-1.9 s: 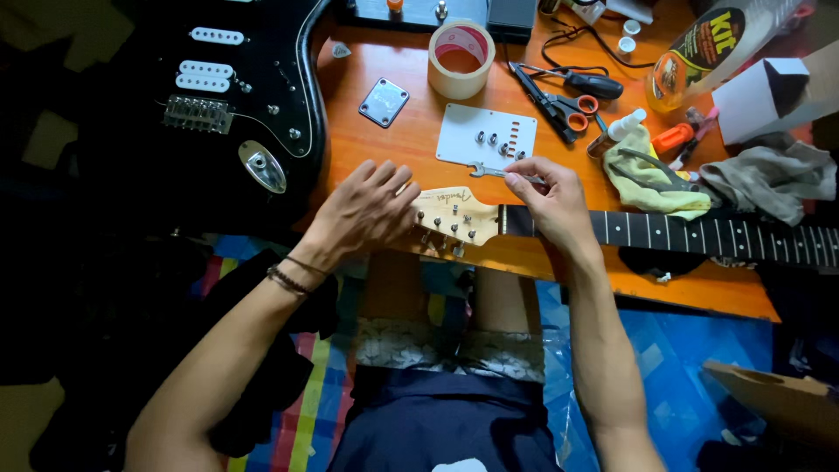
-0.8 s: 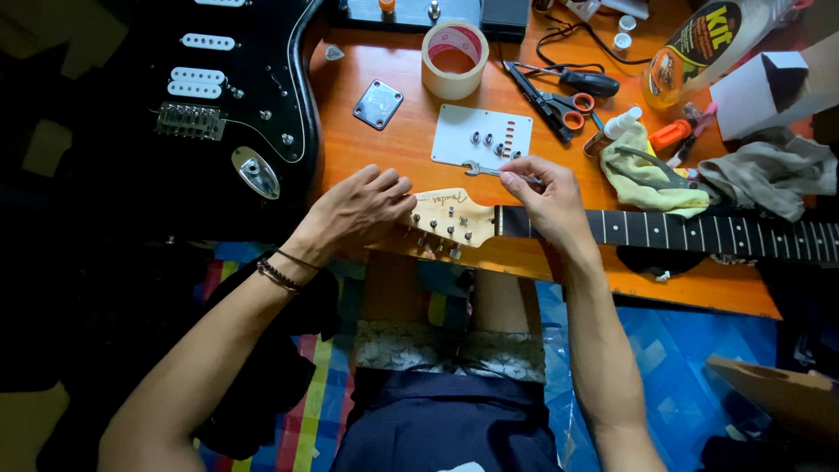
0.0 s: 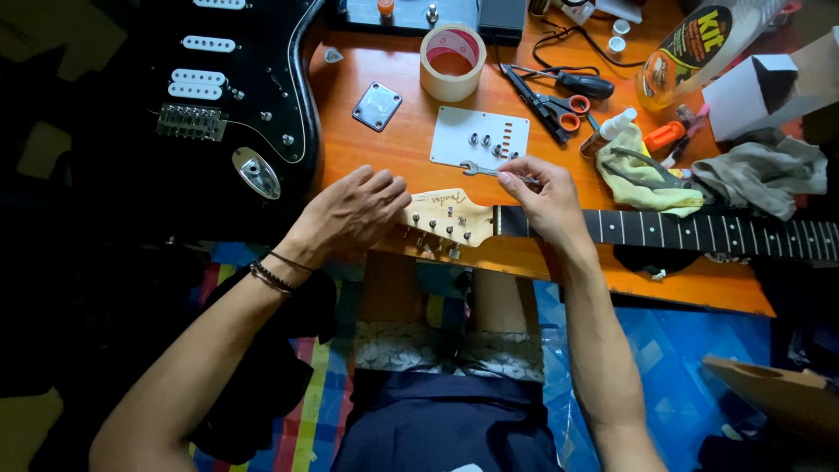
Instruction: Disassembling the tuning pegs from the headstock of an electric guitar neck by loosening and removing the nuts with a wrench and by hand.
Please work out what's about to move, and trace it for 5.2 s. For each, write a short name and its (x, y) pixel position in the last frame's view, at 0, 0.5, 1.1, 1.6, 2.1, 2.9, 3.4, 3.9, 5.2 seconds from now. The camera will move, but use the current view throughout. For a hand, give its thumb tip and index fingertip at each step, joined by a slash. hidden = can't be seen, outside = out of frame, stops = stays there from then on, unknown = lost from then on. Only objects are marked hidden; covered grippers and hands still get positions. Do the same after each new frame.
left hand: (393, 210)/(396, 207) (397, 208)/(398, 201) (398, 209)/(396, 206) (396, 203)/(398, 207) (402, 212)/(394, 208) (406, 217)/(398, 210) (402, 214)/(401, 210) (399, 195)/(407, 188) (395, 212)/(405, 206)

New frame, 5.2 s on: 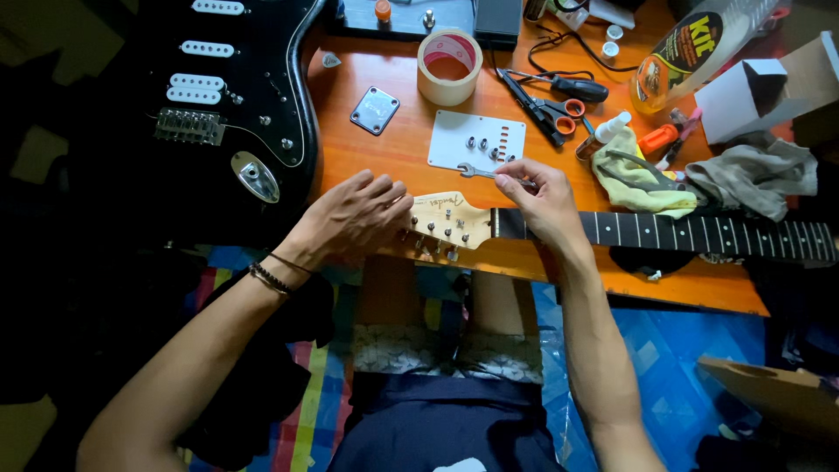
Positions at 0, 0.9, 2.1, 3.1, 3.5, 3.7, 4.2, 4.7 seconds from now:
small silver wrench: (494, 176) (494, 175) (507, 160) (515, 156) (516, 156) (516, 156) (509, 158) (423, 192)
left hand: (393, 215)/(403, 209) (407, 209)/(389, 198) (448, 138)/(446, 145) (441, 140)/(446, 142) (458, 131)/(475, 122) (460, 133)/(459, 137) (426, 131)/(414, 149) (377, 230)/(358, 200)
right hand: (495, 179)/(493, 172) (494, 178)/(493, 171) (512, 164)/(509, 160) (519, 160)/(517, 156) (522, 160)/(520, 156) (522, 160)/(520, 156) (515, 162)/(512, 157) (429, 185)/(424, 185)

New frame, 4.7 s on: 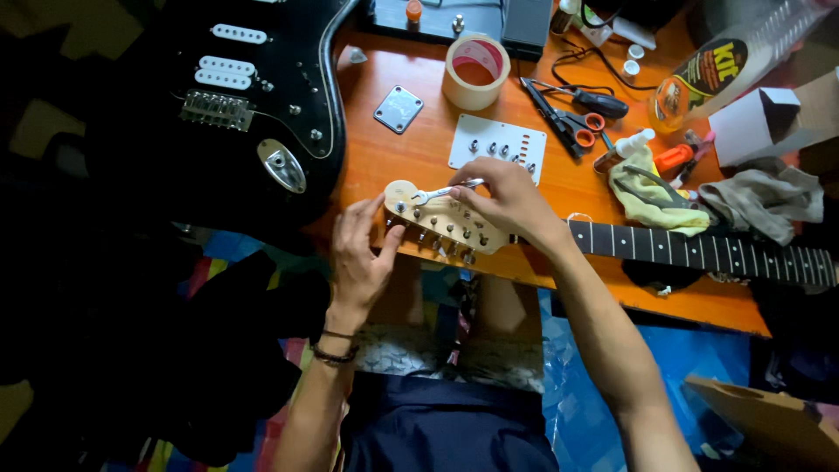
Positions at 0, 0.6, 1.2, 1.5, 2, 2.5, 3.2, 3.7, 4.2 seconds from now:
small silver wrench: (447, 191) (432, 197) (428, 192) (429, 193) (416, 177) (432, 195) (427, 189) (422, 179) (438, 194)
left hand: (398, 226)/(381, 195) (405, 219)/(382, 183) (411, 218)/(384, 184) (433, 223)/(387, 183) stops
right hand: (454, 186)/(449, 185) (439, 196)/(438, 198) (437, 189)/(422, 185) (437, 191)/(419, 186) (417, 181)/(410, 181) (437, 201)/(431, 194) (436, 188)/(427, 192) (423, 179)/(415, 182) (443, 197)/(437, 197)

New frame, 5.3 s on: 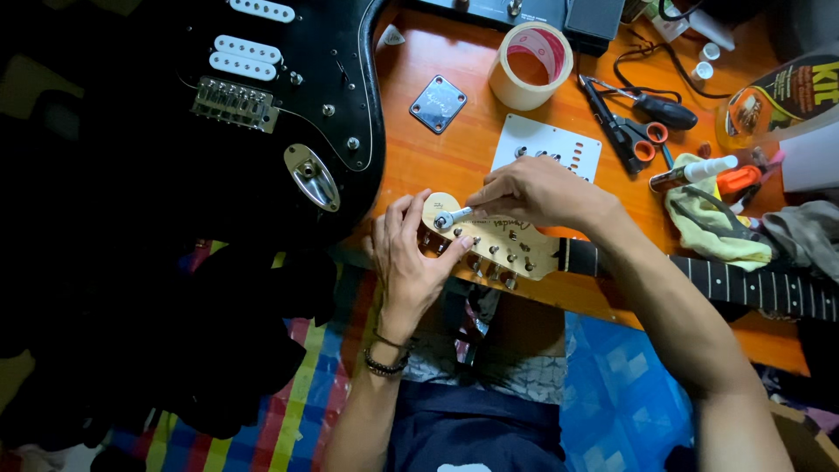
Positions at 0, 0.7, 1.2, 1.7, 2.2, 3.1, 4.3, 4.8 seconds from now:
small silver wrench: (472, 210) (472, 202) (472, 208) (469, 202) (474, 213) (465, 216) (449, 198) (435, 196)
right hand: (480, 214)/(463, 207) (476, 208)/(468, 207) (480, 210)/(475, 208) (472, 201)/(470, 206) (482, 210)/(479, 206) (469, 205)/(485, 214) (448, 201)/(452, 188) (429, 190)/(428, 183)

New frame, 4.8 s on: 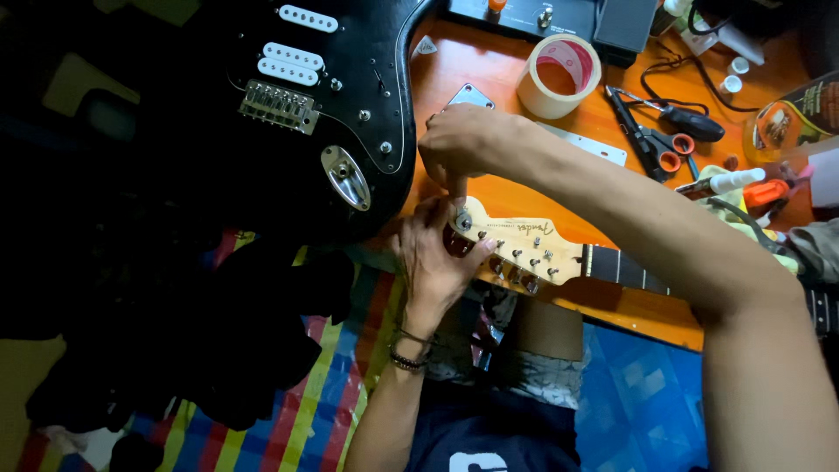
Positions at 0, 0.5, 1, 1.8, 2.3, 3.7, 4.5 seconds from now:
small silver wrench: (460, 199) (505, 186) (501, 223) (499, 218) (491, 200) (600, 212) (597, 211)
left hand: (497, 244)/(459, 198) (496, 246)/(455, 193) (495, 246)/(454, 193) (497, 245)/(454, 193) (497, 245)/(452, 193) (476, 220)/(462, 219) (465, 229)/(468, 215)
right hand: (455, 193)/(454, 186) (494, 193)/(495, 181) (499, 219)/(510, 224) (490, 213)/(516, 227) (485, 205)/(495, 202) (592, 216)/(594, 228) (589, 218)/(590, 230)

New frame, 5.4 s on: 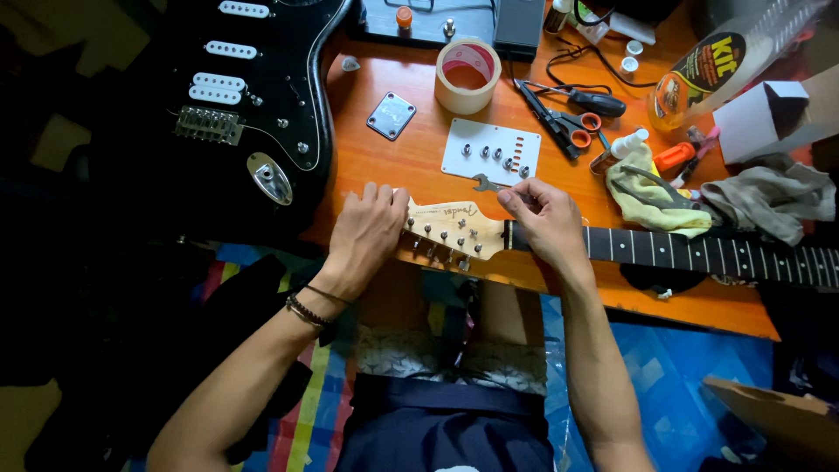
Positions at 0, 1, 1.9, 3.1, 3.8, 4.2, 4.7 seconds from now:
left hand: (401, 208)/(392, 210) (387, 227)/(392, 212) (394, 220)/(390, 214) (397, 216)/(391, 212) (400, 213)/(386, 215) (401, 216)/(391, 215) (397, 219)/(389, 214)

